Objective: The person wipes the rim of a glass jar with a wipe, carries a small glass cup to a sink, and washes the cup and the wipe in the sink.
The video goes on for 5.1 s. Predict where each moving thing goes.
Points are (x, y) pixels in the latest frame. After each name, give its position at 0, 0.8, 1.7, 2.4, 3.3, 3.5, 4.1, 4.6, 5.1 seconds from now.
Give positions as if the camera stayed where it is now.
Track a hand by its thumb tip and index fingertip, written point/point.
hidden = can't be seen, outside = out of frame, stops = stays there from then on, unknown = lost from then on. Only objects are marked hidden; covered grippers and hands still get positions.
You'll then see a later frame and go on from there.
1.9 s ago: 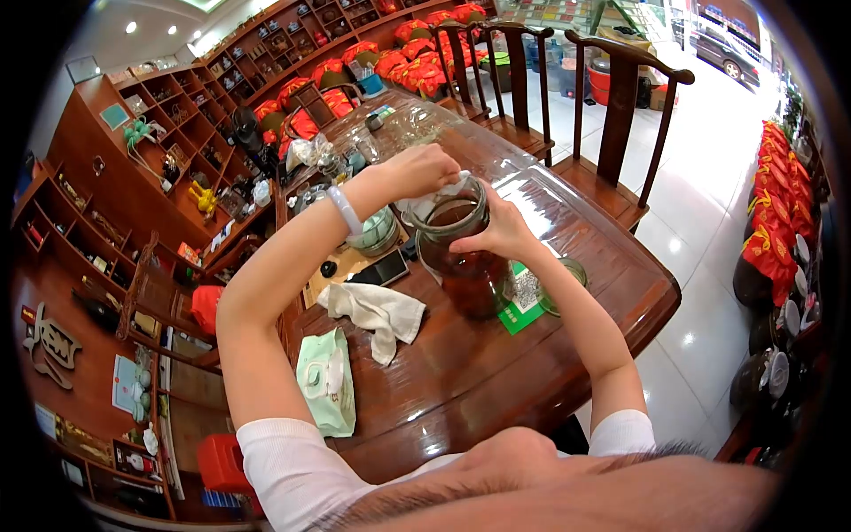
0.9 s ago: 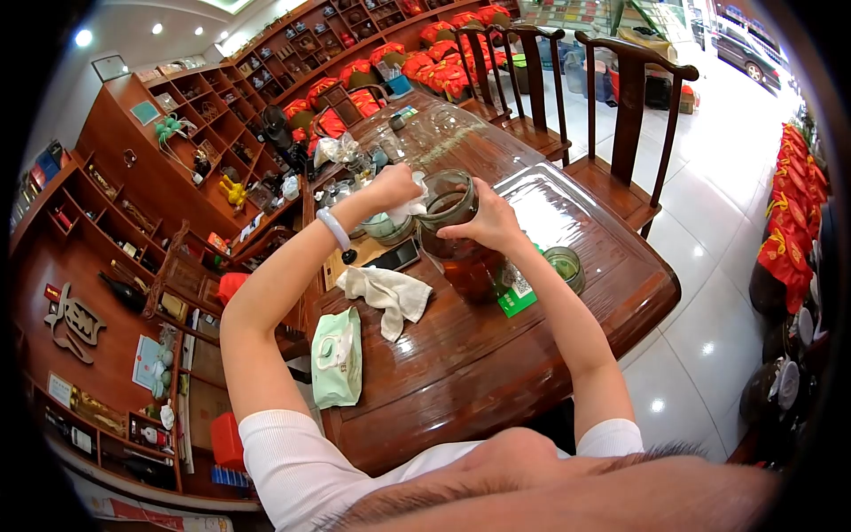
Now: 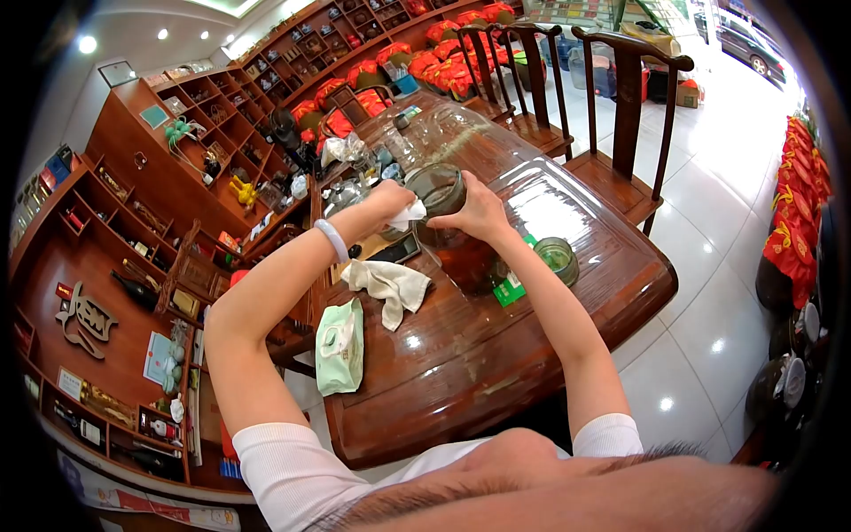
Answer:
white wet wipe: (408, 213) (403, 236) (482, 298) (469, 311) (442, 190) (448, 191) (433, 215) (416, 224) (411, 232)
large glass jar of dark red liquid: (453, 231) (453, 231) (453, 231) (453, 231) (452, 232) (451, 230) (454, 230) (450, 238) (442, 246)
left hand: (414, 201)/(407, 209) (395, 213)/(405, 228) (456, 305)/(478, 305) (450, 301)/(469, 296) (429, 232)/(406, 191) (430, 227)/(423, 180) (439, 227)/(430, 178) (443, 223)/(418, 189) (411, 244)/(403, 195)
right hand: (433, 224)/(465, 172) (446, 223)/(472, 168) (498, 272)/(497, 266) (485, 342)/(477, 321) (458, 190)/(446, 179) (457, 197)/(451, 185) (439, 212)/(440, 204) (419, 222)/(423, 218) (413, 232)/(423, 224)

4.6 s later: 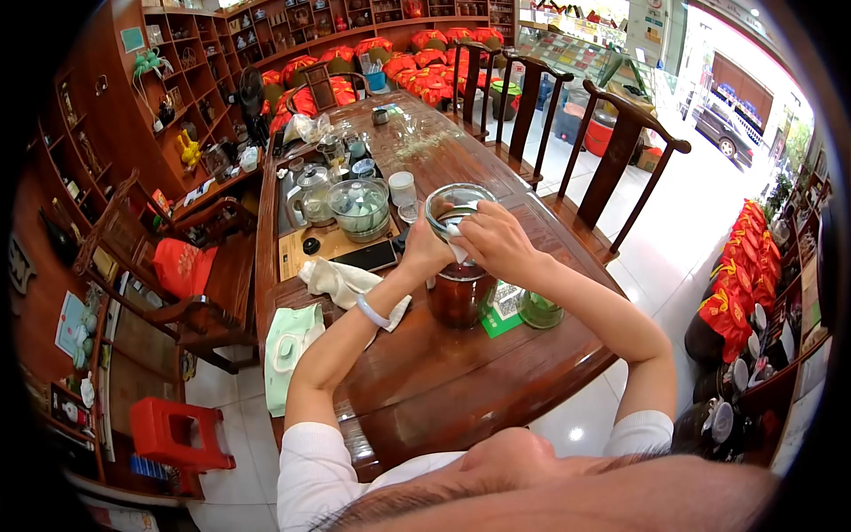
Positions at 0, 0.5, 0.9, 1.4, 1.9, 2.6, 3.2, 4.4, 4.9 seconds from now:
white wet wipe: (457, 243) (456, 252) (455, 252) (425, 264) (444, 284) (458, 306) hidden (472, 200) (448, 217)
large glass jar of dark red liquid: (461, 261) (452, 268) (450, 266) (440, 276) (443, 293) (456, 307) (459, 303) (454, 293) (454, 292)
left hand: (471, 246)/(447, 201) (435, 262)/(423, 202) (445, 265)/(457, 202) (448, 264)/(415, 217) (442, 303)/(445, 232) (457, 316)/(450, 237) (451, 293)/(453, 255) (443, 302)/(432, 233) (461, 302)/(428, 236)
right hand: (461, 242)/(469, 239) (459, 253)/(472, 246) (458, 252)/(465, 244) (430, 262)/(433, 253) (451, 284)/(459, 275) (463, 310)/(465, 297) (414, 282)/(420, 279) (489, 195)/(477, 182) (458, 221)/(447, 209)

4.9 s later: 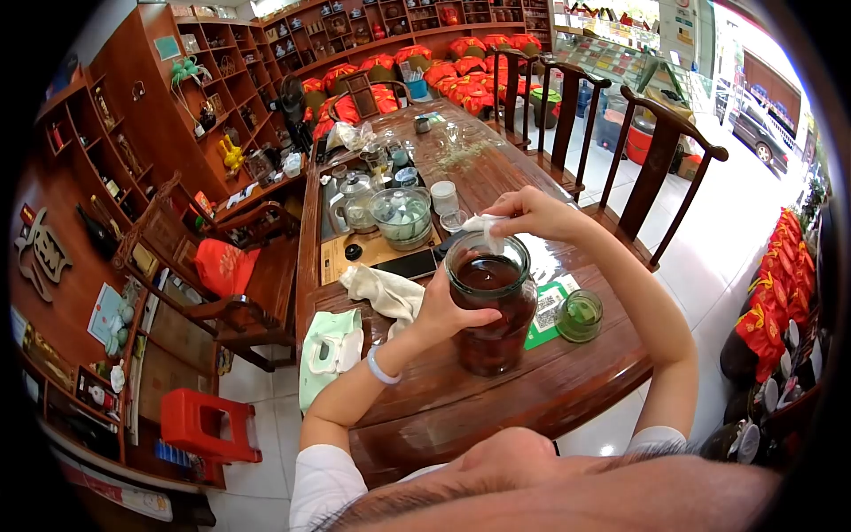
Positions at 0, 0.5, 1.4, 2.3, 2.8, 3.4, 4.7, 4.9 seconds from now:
white wet wipe: (487, 229) (456, 248) (465, 214) (499, 286) hidden hidden (528, 187) (504, 180)
large glass jar of dark red liquid: (491, 303) (490, 305) (486, 304) (486, 305) (488, 308) (489, 304) (490, 273) (487, 267)
left hand: (496, 313)/(467, 247) (495, 312)/(470, 250) (493, 313)/(470, 252) (494, 312)/(471, 252) (493, 311)/(471, 252) (495, 311)/(471, 251) (497, 300)/(471, 249) (497, 295)/(471, 240)
right hand: (496, 232)/(486, 221) (462, 248)/(453, 238) (479, 224)/(473, 210) (513, 276)/(509, 274) (463, 245)/(451, 235) (505, 243)/(520, 232) (538, 183)/(527, 181) (514, 178)/(503, 175)

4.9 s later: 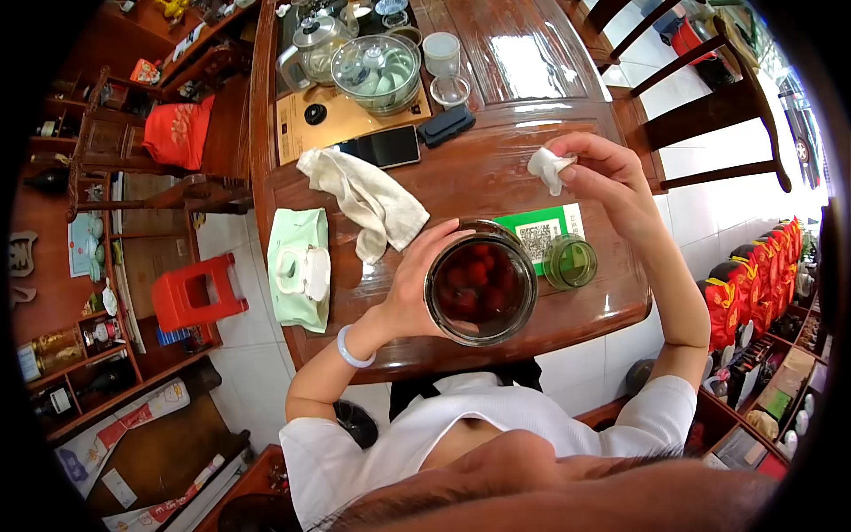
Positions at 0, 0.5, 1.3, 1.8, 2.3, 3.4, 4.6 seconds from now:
white wet wipe: (548, 168) (493, 232) (529, 352) (450, 200) (460, 225) hidden hidden
large glass jar of dark red liquid: (480, 285) (481, 290) (471, 325) stops
left hand: (482, 319)/(469, 239) (482, 323)/(466, 245) (475, 326)/(462, 253) (481, 324)/(424, 250) (480, 324)/(422, 252) (479, 326)/(424, 254) (479, 322)/(428, 264)
right hand: (566, 175)/(550, 156) (509, 232)/(499, 221) (532, 358)/(529, 343) (466, 200)/(454, 190) (491, 230)/(475, 215) (448, 239)/(435, 230) (466, 230)/(454, 218)

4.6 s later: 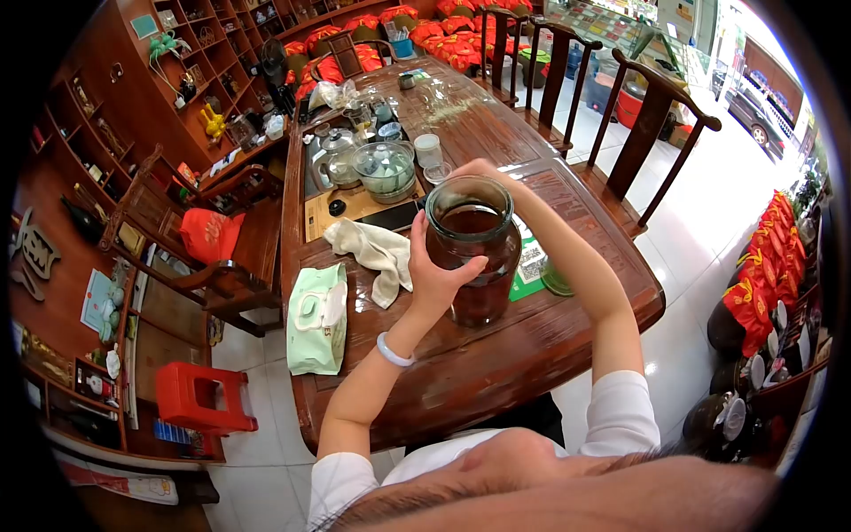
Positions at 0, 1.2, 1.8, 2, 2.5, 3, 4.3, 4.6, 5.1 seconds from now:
white wet wipe: hidden (498, 246) (488, 283) (483, 295) (411, 275) (422, 211) (424, 205) (441, 193) (398, 263)
large glass jar of dark red liquid: (473, 253) (471, 259) (469, 271) (469, 271) (469, 271) (467, 265) (479, 265) stops
left hand: (480, 259)/(428, 211) (468, 252)/(426, 216) (471, 312)/(456, 283) (461, 304)/(462, 291) (411, 279)/(404, 269) (421, 214)/(421, 206) (427, 189)/(428, 184) (446, 186)/(440, 177) (414, 256)/(415, 254)
right hand: (452, 193)/(444, 194) (504, 243)/(510, 241) (503, 270)/(497, 264) (501, 284)/(495, 279) (506, 267)/(532, 221) (474, 251)/(486, 190) (475, 251)/(503, 185) (475, 250)/(504, 186) (478, 253)/(511, 191)

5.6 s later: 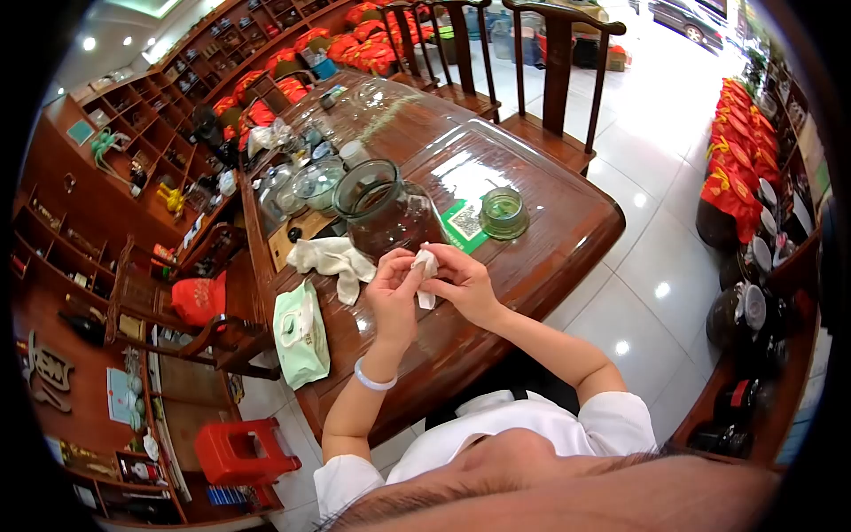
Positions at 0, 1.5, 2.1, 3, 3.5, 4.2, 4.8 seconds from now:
white wet wipe: (425, 274) (416, 209) (350, 256) (371, 160) (408, 180) (503, 212) (495, 223)
large glass jar of dark red liquid: (390, 217) (390, 232) (385, 237) (390, 231) stops
left hand: (419, 264)/(417, 257) (401, 235)/(347, 210) (398, 249)/(326, 216) (401, 252)/(328, 214) (396, 247)/(331, 206) (380, 246)/(330, 205) (401, 316)/(396, 307)
right hand: (428, 284)/(426, 246) (416, 213)/(407, 198) (364, 249)/(356, 239) (380, 170)/(379, 176) (408, 186)/(403, 177) (509, 205)/(496, 199) (503, 226)/(505, 217)

